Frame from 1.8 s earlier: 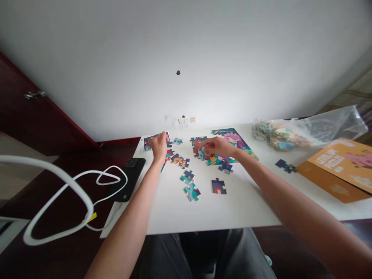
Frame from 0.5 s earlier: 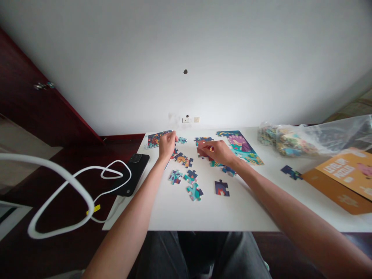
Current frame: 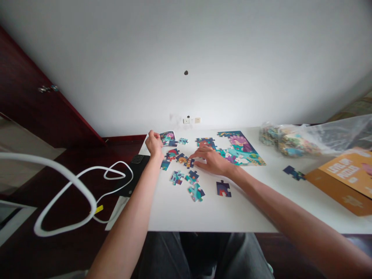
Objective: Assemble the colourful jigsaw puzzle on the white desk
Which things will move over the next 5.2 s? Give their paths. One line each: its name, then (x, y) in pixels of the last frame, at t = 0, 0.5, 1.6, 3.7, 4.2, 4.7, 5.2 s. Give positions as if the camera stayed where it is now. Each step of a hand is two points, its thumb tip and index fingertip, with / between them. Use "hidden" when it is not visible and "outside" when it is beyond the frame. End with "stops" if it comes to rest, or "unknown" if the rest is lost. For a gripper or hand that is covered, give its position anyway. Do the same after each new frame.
dark blue puzzle piece: (173, 143) (173, 143) (173, 143) (173, 143) (173, 143) (174, 144) (185, 141)
light teal puzzle piece: (183, 141) (184, 141) (200, 145) (208, 182) stops
left hand: (153, 129)/(157, 137) (178, 142)/(180, 141) (203, 152)/(198, 150) (160, 133)/(161, 140) (176, 146)/(171, 141) (176, 146)/(171, 139) (182, 140)/(184, 139)
right hand: (195, 162)/(190, 160) (195, 161)/(195, 163) (204, 147)/(202, 142) (212, 144)/(209, 146) (239, 148)/(234, 148) (263, 174)/(259, 172) (260, 174)/(256, 174)

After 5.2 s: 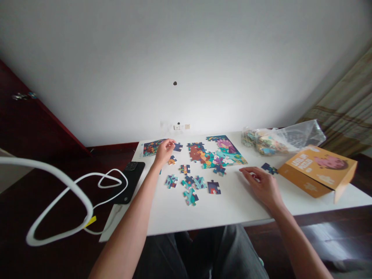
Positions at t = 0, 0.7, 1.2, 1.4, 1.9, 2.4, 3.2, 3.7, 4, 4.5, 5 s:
dark blue puzzle piece: (178, 146) (195, 164) (195, 166) (195, 163) (197, 157) (200, 157) (199, 160) (198, 156) (204, 149) (205, 149) (210, 148)
left hand: (175, 146)/(177, 144) (198, 165)/(199, 160) (198, 172)/(200, 163) (197, 167)/(196, 162) (196, 159)/(193, 158) (193, 163)/(190, 161) (194, 159)/(193, 158) (196, 156)/(193, 160) (195, 158)/(195, 158) (199, 164)/(201, 158) (200, 165)/(201, 160)
right hand: (243, 172)/(240, 172) (241, 173)/(238, 174) (241, 173)/(238, 174) (241, 173)/(237, 173) (203, 157)/(197, 153) (205, 155)/(200, 153) (202, 157)/(199, 156) (200, 157)/(201, 157) (204, 151)/(204, 151) (206, 150)/(207, 146) (211, 150)/(213, 149)

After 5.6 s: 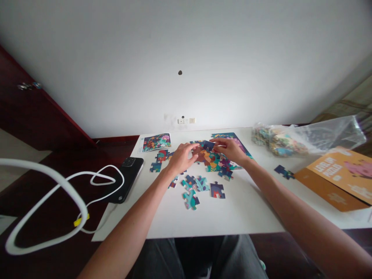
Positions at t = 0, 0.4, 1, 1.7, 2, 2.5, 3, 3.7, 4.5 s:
dark blue puzzle piece: (208, 146) (203, 148) (202, 149) (197, 128) (192, 134) (189, 137) (185, 138) stops
left hand: (196, 155)/(200, 145) (200, 157)/(203, 142) (199, 157)/(196, 144) (197, 158)/(195, 148) (197, 157)/(196, 149) (197, 158)/(196, 149) (198, 159)/(196, 150) (182, 147)/(184, 142) (181, 150)/(183, 147)
right hand: (212, 148)/(210, 142) (209, 151)/(208, 147) (208, 151)/(205, 145) (201, 129)/(200, 125) (197, 134)/(193, 132) (193, 137)/(191, 137) (193, 138)/(185, 137) (199, 138)/(188, 136) (193, 140)/(184, 140)

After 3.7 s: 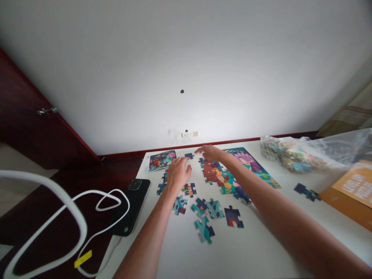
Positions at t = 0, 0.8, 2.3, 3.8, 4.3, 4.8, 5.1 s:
purple puzzle piece with red spot: (234, 217) (234, 217) (232, 219) (194, 175) stops
left hand: (190, 166)/(191, 160) (189, 168)/(190, 165) (194, 169)/(196, 169) (193, 169)/(191, 172) (174, 156)/(177, 156) unknown
right hand: (206, 154)/(194, 153) (200, 157)/(191, 157) (241, 226)/(239, 216) (200, 177)/(198, 169) (202, 175)/(197, 173) (191, 184)/(185, 178) (193, 181)/(189, 176)

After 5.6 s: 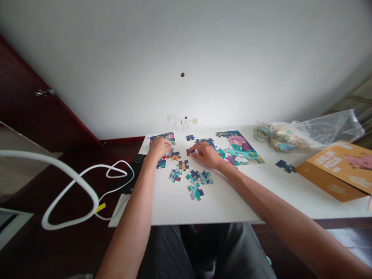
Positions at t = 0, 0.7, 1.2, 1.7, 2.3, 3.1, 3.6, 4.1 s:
red and teal puzzle piece: (169, 152) (193, 145) (195, 146) (192, 155) stops
red and navy puzzle piece: hidden hidden hidden hidden (167, 155) (169, 140) (185, 142) (189, 143)
left hand: (169, 148)/(172, 146) (191, 145)/(192, 139) (186, 145)/(190, 143) (183, 151)/(189, 150) (169, 146)/(171, 143) (170, 143)/(169, 141) (189, 142)/(186, 139) (193, 148)/(191, 142)
right hand: (193, 154)/(189, 151) (195, 149)/(193, 140) (199, 147)/(196, 141) (199, 154)/(193, 150) (198, 155)/(195, 153) (198, 153)/(195, 151) (194, 152)/(192, 145) (194, 152)/(196, 152)

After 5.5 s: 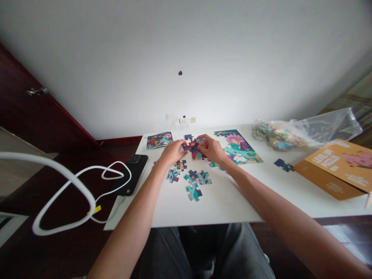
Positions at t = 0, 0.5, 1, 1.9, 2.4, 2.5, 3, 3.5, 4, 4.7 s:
left hand: (187, 151)/(188, 146) (180, 147)/(186, 145) (181, 148)/(187, 146) (185, 147)/(188, 146) (187, 149)/(189, 147) (188, 149)/(189, 146) (189, 164)/(189, 148) (190, 160)/(189, 147) (190, 160)/(189, 147) (192, 159)/(190, 147)
right hand: (199, 148)/(197, 140) (194, 152)/(191, 148) (190, 155)/(188, 152) (190, 156)/(189, 149) (192, 162)/(189, 160) (194, 157)/(191, 155) (201, 150)/(200, 151) (197, 155)/(196, 156) (196, 156)/(196, 156) (199, 153)/(199, 156)

